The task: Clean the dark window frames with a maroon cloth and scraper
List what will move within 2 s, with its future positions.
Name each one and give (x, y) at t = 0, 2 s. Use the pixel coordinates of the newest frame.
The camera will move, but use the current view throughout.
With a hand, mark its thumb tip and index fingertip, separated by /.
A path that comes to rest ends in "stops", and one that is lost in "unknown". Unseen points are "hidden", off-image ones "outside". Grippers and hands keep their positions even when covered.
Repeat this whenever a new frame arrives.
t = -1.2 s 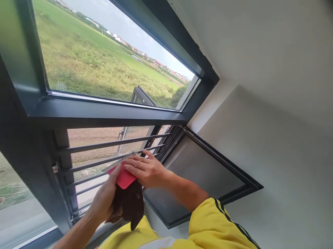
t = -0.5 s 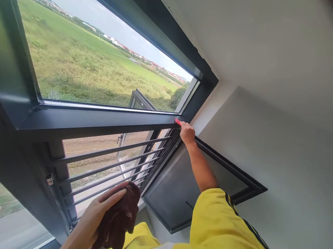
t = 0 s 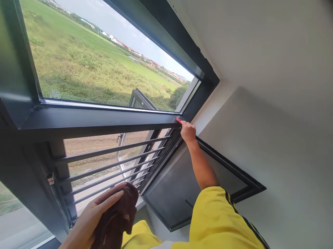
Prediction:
maroon cloth: (118, 219) (125, 189)
red plastic scraper: (179, 121) (127, 161)
left hand: (128, 195)/(123, 187) (119, 169)/(120, 170)
right hand: (184, 127)/(180, 125) (128, 178)/(125, 172)

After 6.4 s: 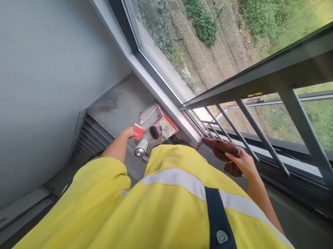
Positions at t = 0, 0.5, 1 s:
maroon cloth: (226, 152) (218, 155) (216, 157)
red plastic scraper: (139, 131) (147, 131) (148, 134)
left hand: (139, 133)/(136, 134) (149, 130)/(146, 131) (149, 134)/(147, 134)
right hand: (226, 154)/(230, 148) (221, 157)/(226, 152) (219, 159)/(224, 153)

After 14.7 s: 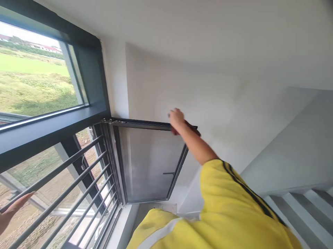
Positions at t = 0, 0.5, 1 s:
maroon cloth: (185, 129) (178, 144) (176, 153)
right hand: (169, 117)/(168, 117) (180, 130)/(177, 126) (182, 143)/(185, 137)

